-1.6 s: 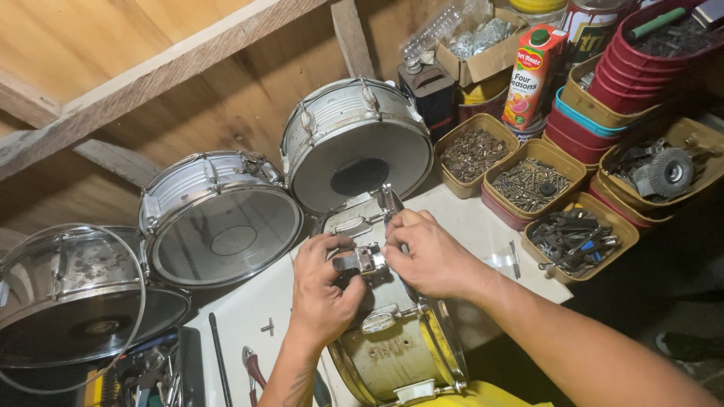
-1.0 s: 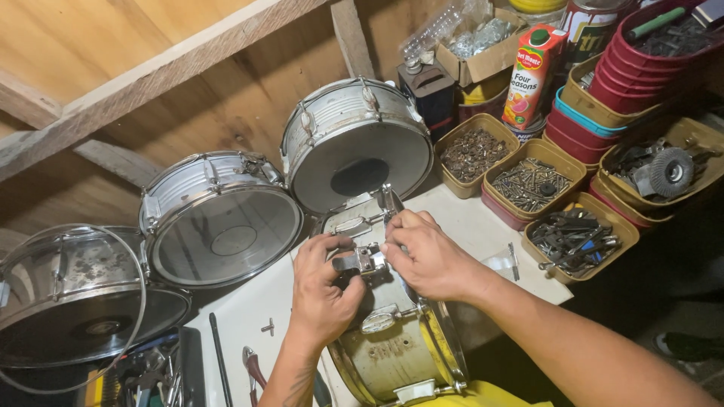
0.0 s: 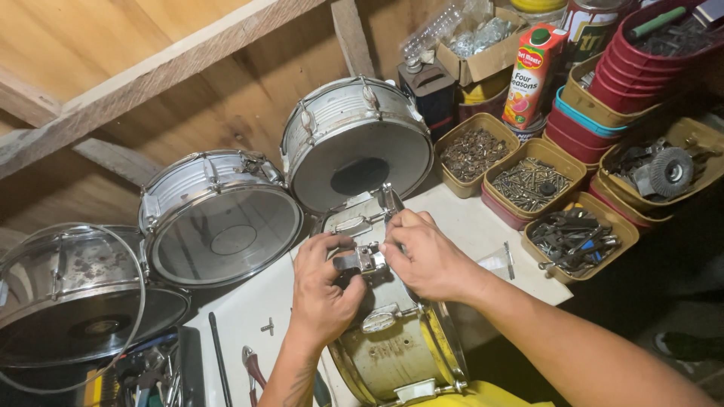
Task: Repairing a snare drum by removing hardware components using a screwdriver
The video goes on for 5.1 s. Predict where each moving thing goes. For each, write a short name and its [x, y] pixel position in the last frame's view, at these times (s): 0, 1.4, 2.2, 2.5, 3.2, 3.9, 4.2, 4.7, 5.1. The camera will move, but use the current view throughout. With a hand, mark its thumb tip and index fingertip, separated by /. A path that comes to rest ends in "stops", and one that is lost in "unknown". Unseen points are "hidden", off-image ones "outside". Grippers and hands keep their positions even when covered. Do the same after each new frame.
yellowed white snare drum: [387, 305] [385, 304] [385, 306] [383, 305] [384, 308] [373, 308] [371, 308] [368, 310] [361, 307]
snare wires with metal end plate: [491, 263] [481, 267] [475, 265] [474, 268] [487, 263] hidden hidden hidden hidden
right hand: [384, 244]/[398, 263] [382, 251]/[384, 253] [378, 249]/[378, 258] [382, 249]/[382, 257] [382, 251]/[386, 255] [387, 252]/[388, 256] [394, 245]/[394, 257] [391, 253]/[394, 263] [392, 273]/[391, 250]

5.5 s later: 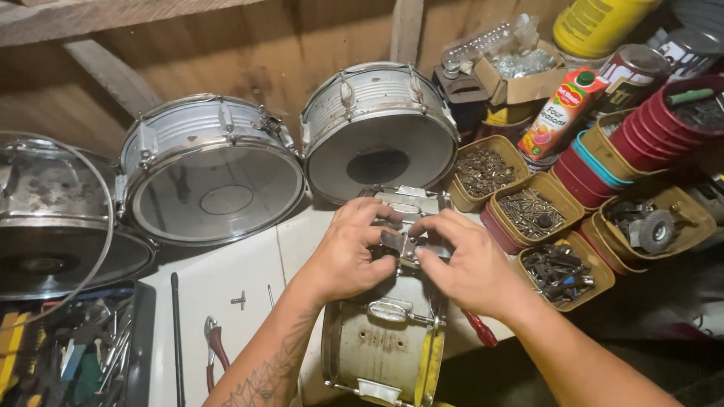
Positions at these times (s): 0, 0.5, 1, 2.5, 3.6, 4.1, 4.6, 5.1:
yellowed white snare drum: [390, 296] [387, 295] [387, 294] [398, 305] [401, 312] [399, 315] [400, 309] [407, 303]
left hand: [390, 260]/[402, 247] [388, 260]/[398, 249] [390, 259]/[400, 249] [394, 269]/[401, 255] [397, 276]/[400, 264] [398, 275]/[402, 263] [393, 269]/[397, 258] [389, 273]/[398, 262]
right hand: [420, 250]/[411, 231] [419, 266]/[405, 242] [408, 259]/[411, 244] [419, 270]/[406, 243] [420, 280]/[420, 253] [420, 278]/[409, 254] [510, 242]/[522, 225] [493, 315]/[496, 319]

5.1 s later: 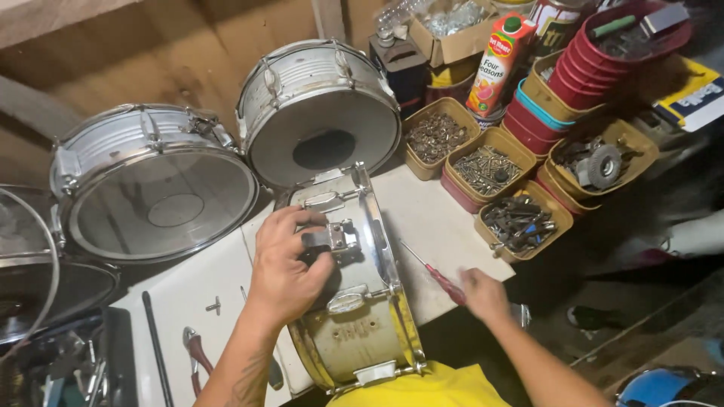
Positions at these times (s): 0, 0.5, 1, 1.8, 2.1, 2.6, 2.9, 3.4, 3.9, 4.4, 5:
red-handled screwdriver: [441, 279] [441, 279] [436, 277] [494, 249] [456, 271] [450, 282] [446, 287] [443, 290] [432, 307] [417, 315] [417, 316]
right hand: [462, 275]/[466, 278] [466, 247]/[472, 248] [443, 304]/[454, 294] [524, 270]/[513, 242] [494, 291]/[481, 260] [491, 305]/[479, 271] [489, 312]/[479, 278] [487, 318]/[477, 282] [474, 340]/[468, 301] [461, 346]/[453, 322] [463, 348]/[455, 315]

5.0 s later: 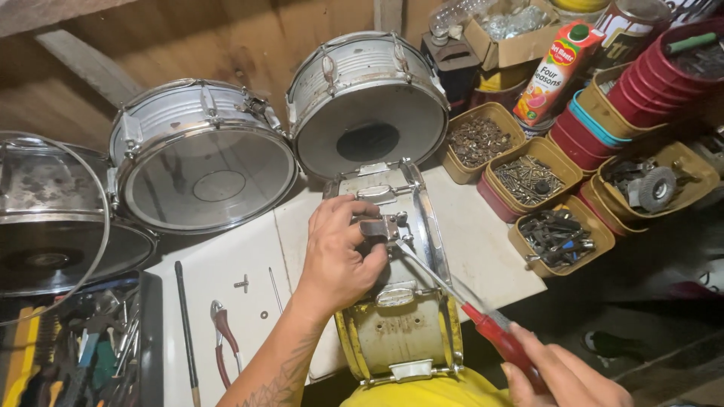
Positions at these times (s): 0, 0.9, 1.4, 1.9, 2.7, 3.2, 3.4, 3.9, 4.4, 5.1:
red-handled screwdriver: [480, 320] [482, 322] [476, 316] [480, 315] [478, 317] [474, 314] [479, 313] [484, 312] [526, 322] [529, 214]
right hand: [515, 359]/[510, 324] [522, 369]/[514, 331] [518, 363]/[508, 322] [518, 361]/[514, 323] [509, 362]/[502, 332] [506, 362]/[506, 323] [513, 357]/[507, 324] [517, 352]/[505, 329] [563, 369]/[566, 322] [555, 259]/[542, 239]

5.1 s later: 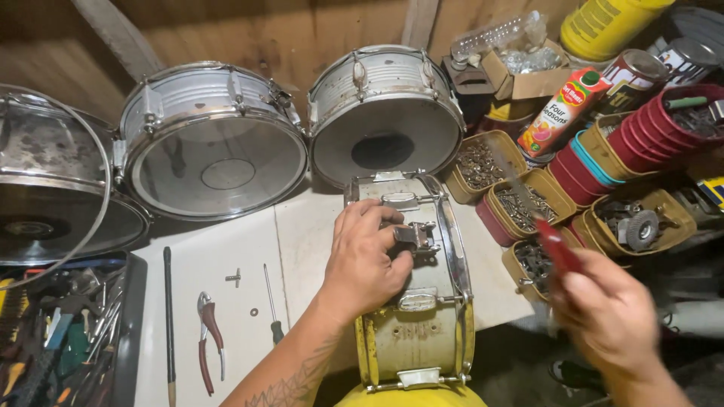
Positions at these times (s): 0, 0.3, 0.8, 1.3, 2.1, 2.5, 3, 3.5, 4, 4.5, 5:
yellowed white snare drum: [412, 283] [412, 281] [412, 282] [411, 283] [411, 286] [410, 286] [412, 286] [416, 286] [433, 281] [440, 277] [440, 277]
red-handled screwdriver: [549, 235] [446, 221] [405, 240] [414, 237] [354, 271] [354, 261] [368, 253] [540, 214] outside [680, 220] [668, 204]
left hand: [408, 249]/[407, 242] [402, 254]/[408, 245] [400, 255]/[398, 251] [404, 253]/[405, 242] [403, 256]/[396, 225] [409, 254]/[402, 230] [409, 253]/[409, 244] [410, 248]/[409, 239] [418, 243]/[419, 234] stops
right hand: [572, 280]/[557, 260] [433, 250]/[445, 232] [431, 253]/[427, 234] [435, 254]/[438, 231] [426, 250]/[421, 225] [431, 250]/[427, 222] [436, 246]/[429, 222] [446, 243]/[447, 221] [541, 224]/[540, 205] [591, 252]/[589, 218] [585, 237]/[574, 207]

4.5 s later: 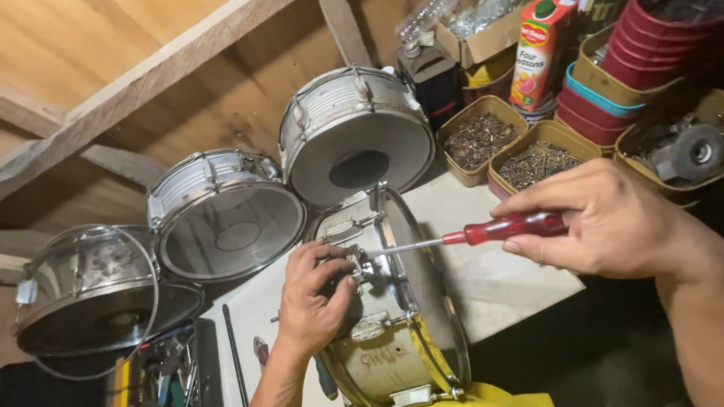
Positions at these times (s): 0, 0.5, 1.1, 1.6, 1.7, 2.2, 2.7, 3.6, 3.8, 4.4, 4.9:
red-handled screwdriver: [469, 235] [444, 224] [528, 216] [506, 246] [512, 270] stops
right hand: [506, 249]/[498, 209] [501, 231]/[484, 200] [546, 233]/[548, 213] [519, 269]/[548, 255] [538, 277]/[562, 262] [535, 279]/[527, 273] [428, 251]/[405, 251] [388, 248]/[381, 248] stops

